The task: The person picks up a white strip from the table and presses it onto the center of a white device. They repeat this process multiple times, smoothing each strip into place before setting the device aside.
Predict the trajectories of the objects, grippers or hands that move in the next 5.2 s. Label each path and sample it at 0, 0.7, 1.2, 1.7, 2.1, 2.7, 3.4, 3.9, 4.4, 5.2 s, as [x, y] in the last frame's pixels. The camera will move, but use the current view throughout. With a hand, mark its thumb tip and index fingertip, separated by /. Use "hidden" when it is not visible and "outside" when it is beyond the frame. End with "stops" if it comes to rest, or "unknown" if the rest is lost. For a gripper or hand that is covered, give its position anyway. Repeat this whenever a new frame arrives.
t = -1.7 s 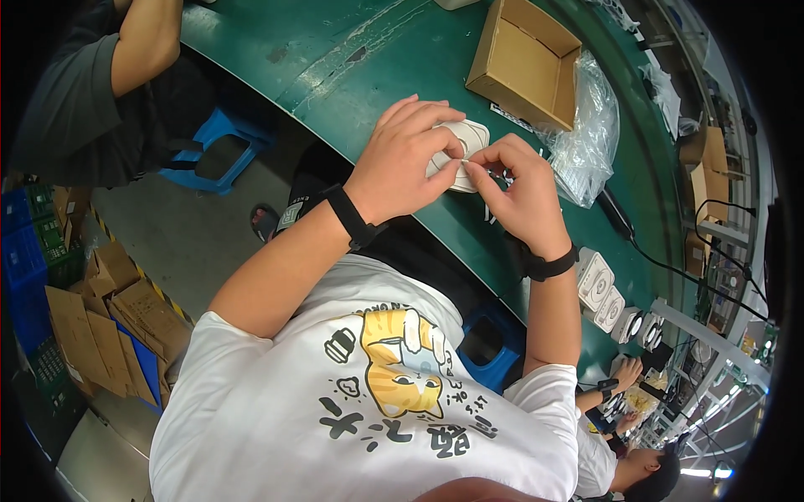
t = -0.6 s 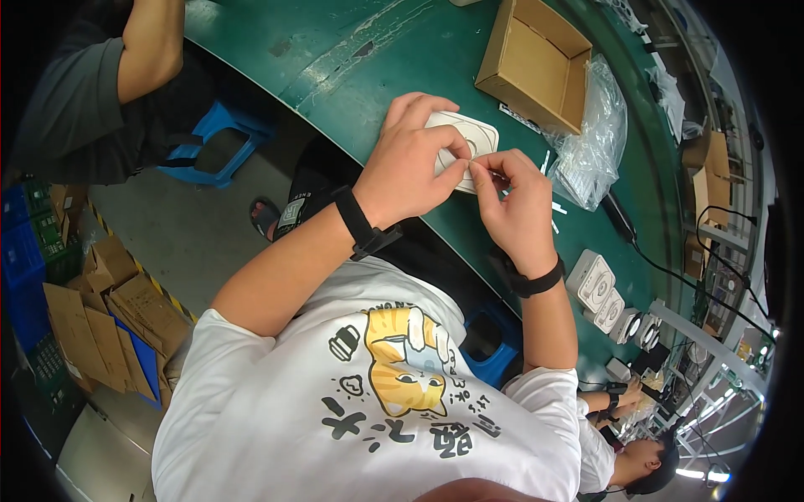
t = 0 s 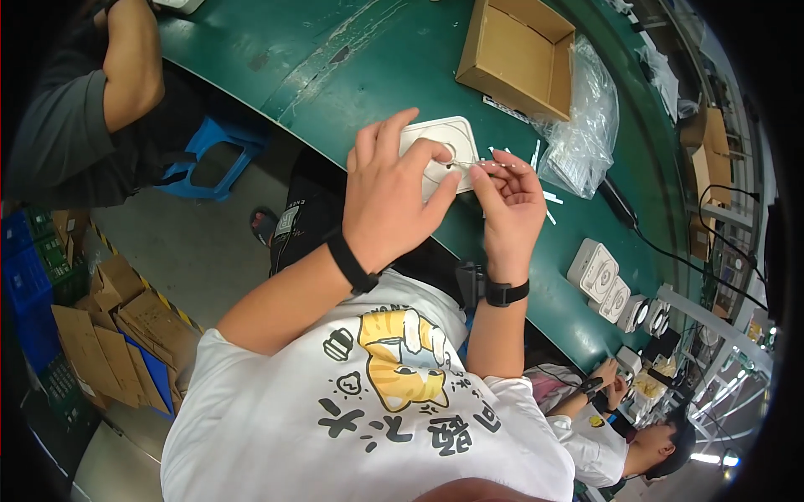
white square device: [440, 156] [438, 192] [443, 183] [443, 182] [444, 183] [443, 182] [443, 184] [440, 185] [427, 170] [422, 172]
thin white strip: [480, 164] [466, 145] [421, 161] [427, 169] hidden hidden hidden hidden hidden hidden
left hand: [443, 180]/[442, 160] [461, 166]/[466, 142] [434, 166]/[425, 155] [429, 174]/[424, 164] [432, 198]/[439, 155] [427, 223]/[449, 155] [426, 233]/[446, 180] [438, 182]/[449, 147] [421, 186]/[427, 169] [425, 165]/[430, 138]
right hand: [472, 168]/[489, 151] [465, 178]/[477, 151] [472, 197]/[460, 162] [471, 199]/[457, 160] [468, 198]/[453, 161] [436, 194]/[450, 191] [462, 188]/[470, 176] [458, 187]/[467, 174] [447, 180]/[462, 162] [451, 177]/[461, 159]

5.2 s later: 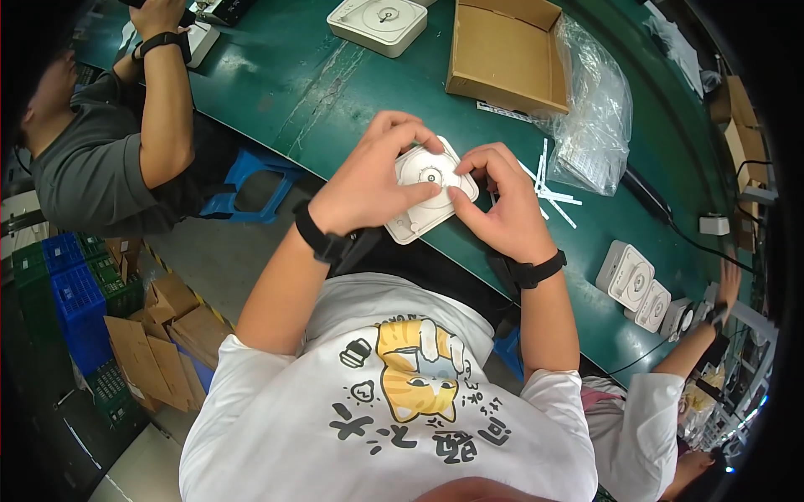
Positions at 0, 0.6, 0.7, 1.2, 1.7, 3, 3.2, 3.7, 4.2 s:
white square device: [425, 190] [431, 193] [431, 193] [431, 194] [439, 188] [394, 119] [418, 164] stops
thin white strip: hidden hidden hidden hidden hidden hidden hidden [483, 195] [517, 184]
left hand: [427, 182]/[428, 155] [441, 193]/[443, 173] [441, 193]/[444, 171] [432, 198]/[442, 169] [441, 193]/[446, 161] [400, 159]/[402, 102] [418, 198]/[421, 141] [424, 173]/[422, 143] [421, 172]/[415, 148]
right hand: [454, 191]/[461, 172] [454, 195]/[455, 185] [455, 196]/[456, 186] [456, 197]/[458, 183] [450, 214]/[453, 166] [540, 205]/[548, 204] [541, 192]/[549, 194] [491, 226]/[491, 225] [515, 215]/[523, 216]

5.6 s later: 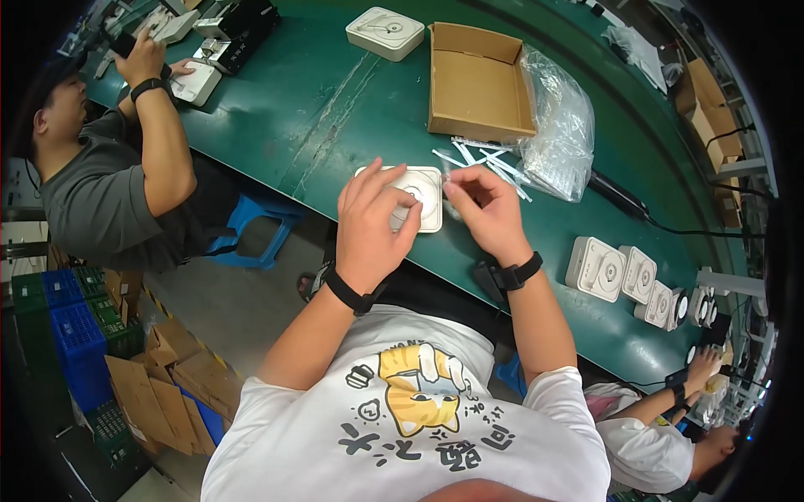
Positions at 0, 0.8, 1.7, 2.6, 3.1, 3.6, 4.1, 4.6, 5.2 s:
white square device: [404, 200] [411, 198] [406, 199] [406, 199] [408, 197] [408, 197] [404, 194] [424, 203] [429, 211]
thin white strip: [446, 171] [454, 199] [461, 198] [461, 197] [460, 196] [459, 199] [455, 195] [468, 186] [460, 195]
left hand: [413, 207]/[405, 197] [416, 210]/[412, 200] [422, 216]/[417, 211] [420, 212]/[416, 211] [418, 209]/[416, 207] [419, 209]/[420, 208] [421, 207]/[419, 207] [433, 236]/[425, 190] [447, 252]/[411, 192]
right hand: [447, 186]/[448, 181] [428, 209]/[431, 198] [430, 209]/[438, 198] [431, 207]/[438, 198] [432, 203]/[440, 194] [434, 203]/[442, 206] [434, 202]/[439, 205] [449, 203]/[457, 191] [448, 203]/[455, 189]

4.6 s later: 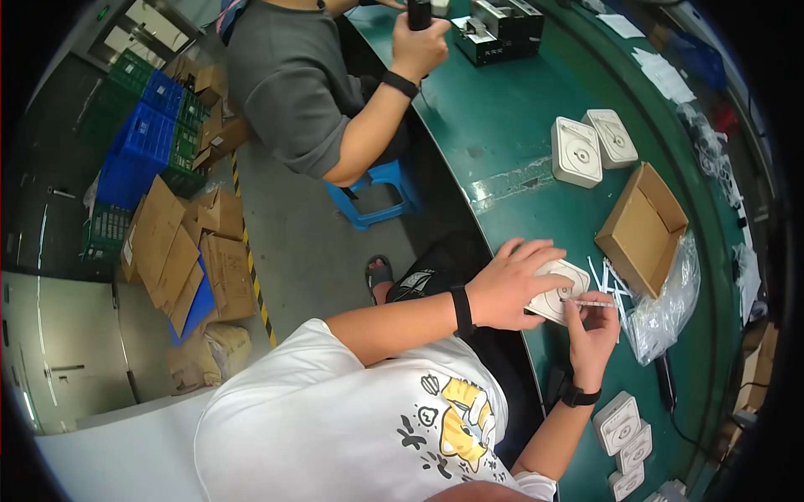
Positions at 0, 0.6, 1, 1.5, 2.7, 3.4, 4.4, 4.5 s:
white square device: [558, 291] [559, 300] [556, 314] [556, 310] stops
thin white strip: [592, 302] [582, 305] [583, 296] [589, 290] [557, 268] hidden hidden hidden
left hand: [543, 319]/[567, 283] [546, 339]/[559, 277] [570, 304]/[576, 294] [561, 301]/[572, 290] [560, 286]/[564, 277] [532, 322]/[549, 296] [533, 338]/[563, 287] [533, 338]/[563, 288]
right hand: [570, 304]/[582, 300] [570, 303]/[582, 298] [570, 308]/[587, 296] [574, 305]/[590, 292] [566, 304]/[577, 293] [562, 311]/[562, 292] [561, 317]/[568, 311] [562, 317]/[569, 310]

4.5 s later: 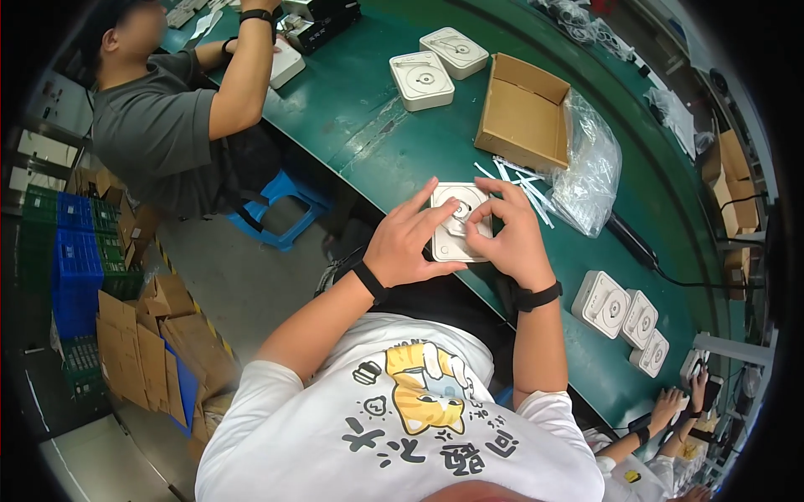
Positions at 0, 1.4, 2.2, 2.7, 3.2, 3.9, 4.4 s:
white square device: [461, 222] [465, 231] [462, 231] [440, 224] [442, 224] [445, 199] [448, 201]
left hand: [459, 264]/[456, 202] [470, 234]/[482, 194] [466, 209]/[470, 187] [438, 182]/[445, 174] [429, 180]/[435, 177] [437, 212]/[445, 199] [445, 212]/[443, 207]
right hand: [473, 230]/[477, 221] [484, 232]/[490, 224] [479, 230]/[486, 218] [463, 231]/[478, 211] [461, 231]/[470, 215] [464, 205]/[472, 205] [466, 206]/[472, 207]

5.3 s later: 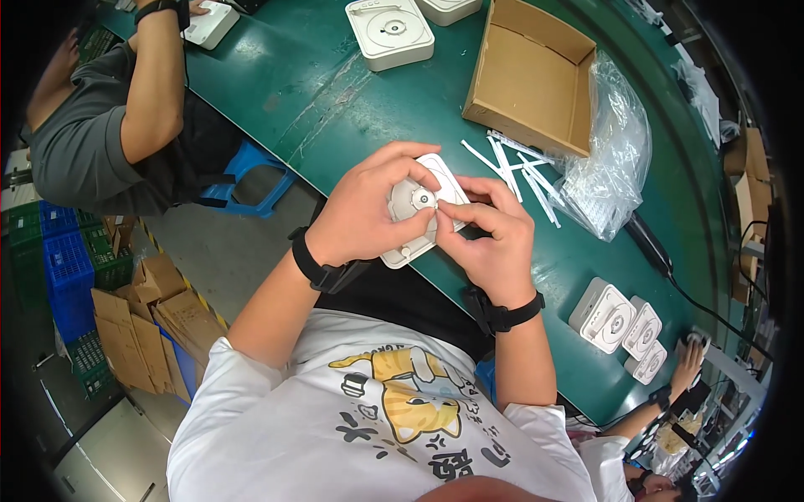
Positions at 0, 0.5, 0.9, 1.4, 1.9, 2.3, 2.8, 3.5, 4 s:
white square device: [421, 210] [420, 210] [410, 205] [542, 308] [581, 301] stops
white square device: [389, 31] [389, 31] [389, 31] [387, 29] [388, 123] [380, 164] [390, 163] [389, 157] [406, 158]
thin white strip: [480, 157] [480, 157] [480, 157] [480, 157] [480, 157] [501, 205] [448, 126] [456, 152] [439, 156]
left hand: [428, 213]/[429, 186] [419, 211]/[430, 187] [404, 191]/[420, 158] [376, 91]/[375, 40] [392, 168]/[396, 107] [388, 206]/[380, 153] [387, 174]/[379, 168] [385, 170]/[382, 157] [409, 172]/[407, 166]
right hand: [439, 219]/[440, 201] [444, 219]/[445, 201] [391, 255]/[420, 172] [502, 311]/[563, 296] [513, 239]/[525, 225] [516, 231]/[522, 229] [453, 161]/[450, 145] [441, 170]/[442, 160] [437, 168]/[437, 153]

